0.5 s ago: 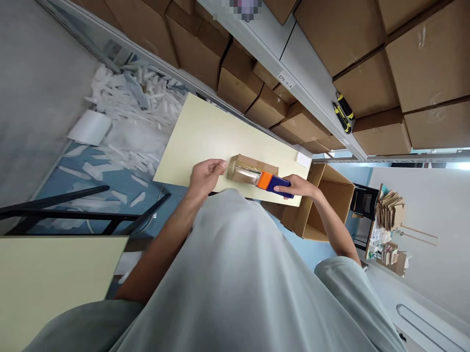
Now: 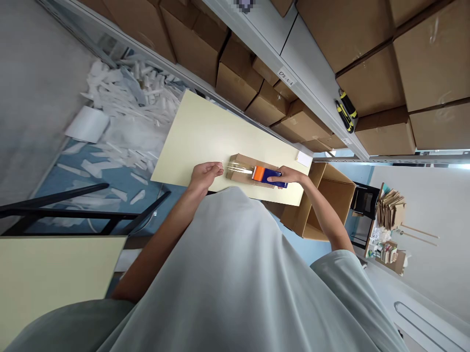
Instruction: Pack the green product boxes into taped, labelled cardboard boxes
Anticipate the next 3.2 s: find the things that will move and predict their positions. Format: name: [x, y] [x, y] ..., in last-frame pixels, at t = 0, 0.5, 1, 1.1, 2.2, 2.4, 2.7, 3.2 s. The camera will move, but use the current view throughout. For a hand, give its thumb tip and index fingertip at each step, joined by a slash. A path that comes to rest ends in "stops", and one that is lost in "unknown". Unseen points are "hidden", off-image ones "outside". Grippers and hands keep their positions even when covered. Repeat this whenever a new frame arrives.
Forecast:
orange and blue tape dispenser: [269, 176] [266, 176] [265, 178] [267, 178] [298, 184] [291, 183] [281, 181] [287, 184]
small labelled cardboard box: [250, 168] [250, 168] [250, 168] [259, 170] [275, 173] [274, 172] [271, 173] [282, 173]
left hand: [224, 164]/[220, 166] [222, 164]/[221, 166] [233, 166]/[228, 165] [237, 167]/[232, 167] [230, 167]/[227, 163] [229, 167]/[226, 163] [228, 167]/[224, 164] [236, 165]/[228, 156]
right hand: [265, 183]/[276, 185] [261, 183]/[274, 183] [259, 184]/[272, 185] [259, 184]/[272, 186] [293, 189]/[300, 193] [288, 187]/[292, 190] [279, 184]/[282, 187] [282, 185]/[283, 187]

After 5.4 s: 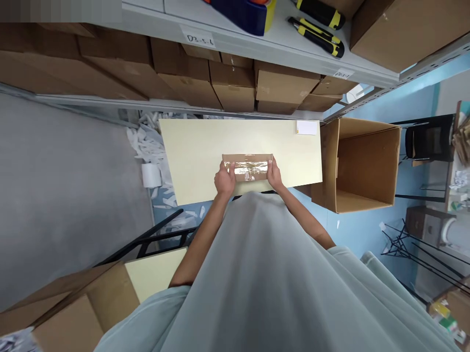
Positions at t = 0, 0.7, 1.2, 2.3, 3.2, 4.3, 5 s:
orange and blue tape dispenser: [244, 13] [244, 13] [244, 13] outside [274, 165] [296, 187] [306, 196]
small labelled cardboard box: [248, 167] [252, 150] [254, 159] [250, 155] [245, 152] stops
left hand: [232, 164]/[226, 163] [226, 166]/[228, 159] [238, 177]/[234, 170] [234, 147]/[221, 131] [262, 179]/[265, 174] [282, 201]/[284, 192] [292, 219]/[297, 219]
right hand: [266, 162]/[268, 155] [274, 164]/[273, 158] [275, 175]/[275, 166] [231, 14]/outside [265, 176]/[269, 167] [300, 189]/[296, 189] [307, 191]/[309, 192]

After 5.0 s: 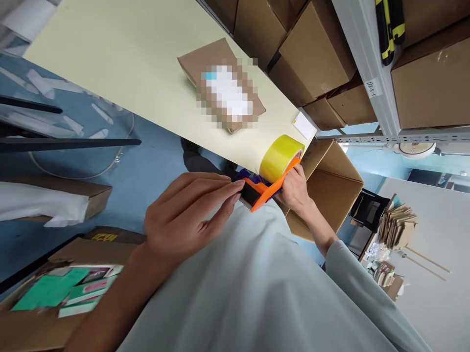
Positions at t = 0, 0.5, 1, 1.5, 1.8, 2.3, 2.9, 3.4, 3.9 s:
orange and blue tape dispenser: [271, 176] [270, 181] [274, 182] [278, 181] [283, 178] [286, 177] [288, 182] [282, 186] [283, 188]
left hand: [233, 188]/[242, 188] [232, 205]/[269, 199] [235, 207]/[274, 199] [248, 203]/[312, 189] [260, 195]/[331, 179] [266, 198]/[322, 164] [281, 206]/[353, 187] [277, 220]/[341, 188] [264, 242]/[300, 203]
right hand: [271, 178]/[273, 183] [275, 184]/[274, 189] [273, 184]/[275, 189] [278, 185]/[280, 189] [285, 181]/[283, 186] [285, 180]/[287, 184] [288, 185]/[288, 188] [275, 192]/[282, 192] [281, 190]/[286, 194]

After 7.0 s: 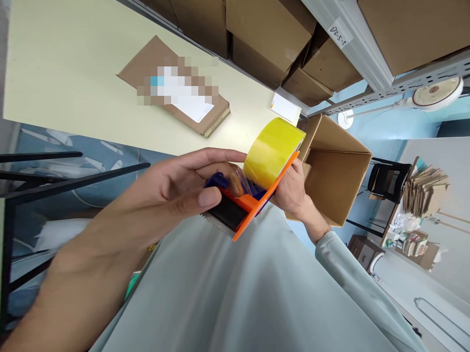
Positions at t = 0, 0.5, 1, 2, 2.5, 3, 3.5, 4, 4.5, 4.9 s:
orange and blue tape dispenser: [257, 179] [256, 178] [253, 178] [254, 179] [251, 187] [244, 193] [232, 188] [191, 197] [116, 149] [140, 106]
left hand: [240, 189]/[245, 162] [239, 198]/[250, 159] [210, 192]/[234, 146] [215, 222]/[226, 199] unknown
right hand: [247, 183]/[262, 180] [249, 182]/[261, 180] [245, 182]/[260, 180] [247, 183]/[261, 182] [247, 187]/[257, 189] [242, 194]/[250, 196] [238, 193]/[244, 196] [209, 208]/[213, 208] [84, 166]/[135, 161] [108, 103]/[161, 132]

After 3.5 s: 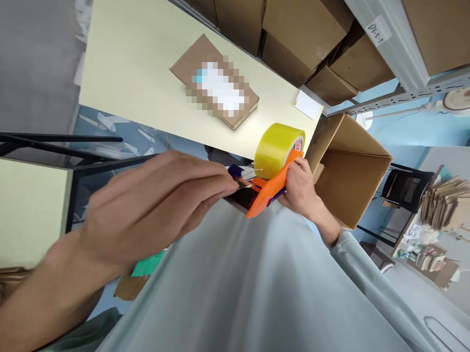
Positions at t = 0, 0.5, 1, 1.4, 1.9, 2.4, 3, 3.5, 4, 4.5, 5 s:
orange and blue tape dispenser: [269, 172] [230, 178] [176, 131] [195, 95] [204, 111] [255, 155] [264, 143] [261, 141] [234, 140] [251, 151] [285, 138]
small labelled cardboard box: [216, 83] [216, 83] [216, 83] [216, 83] [216, 83] [216, 83] [216, 83] [215, 80] [215, 77] [214, 73] [223, 91]
left hand: [218, 186]/[239, 192] [173, 174]/[183, 178] [54, 54]/[52, 69] outside/[94, 18] [99, 15]/[106, 31] [176, 111]/[174, 113] [207, 108]/[203, 106] unknown
right hand: [267, 179]/[271, 183] [241, 191]/[244, 192] [155, 142]/[187, 143] [175, 91]/[209, 119] [188, 112]/[216, 131] [246, 161]/[259, 160] [257, 150]/[268, 146] [255, 148]/[265, 146] [223, 148]/[234, 146] [246, 159]/[251, 158] [278, 144]/[284, 144]

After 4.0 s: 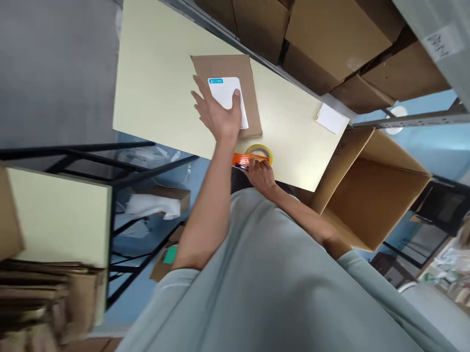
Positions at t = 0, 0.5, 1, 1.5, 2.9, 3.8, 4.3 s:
orange and blue tape dispenser: [251, 158] [267, 169] [304, 155] [298, 157] [286, 163] [297, 159] [283, 145]
small labelled cardboard box: [233, 100] [234, 97] [242, 114] [242, 120] [224, 123] [234, 131] [234, 133]
right hand: [240, 168]/[251, 164] [262, 179]/[267, 176] [297, 162]/[303, 161] [291, 163]/[297, 160] [284, 170]/[286, 165] [291, 168]/[294, 163] [276, 151]/[282, 149]

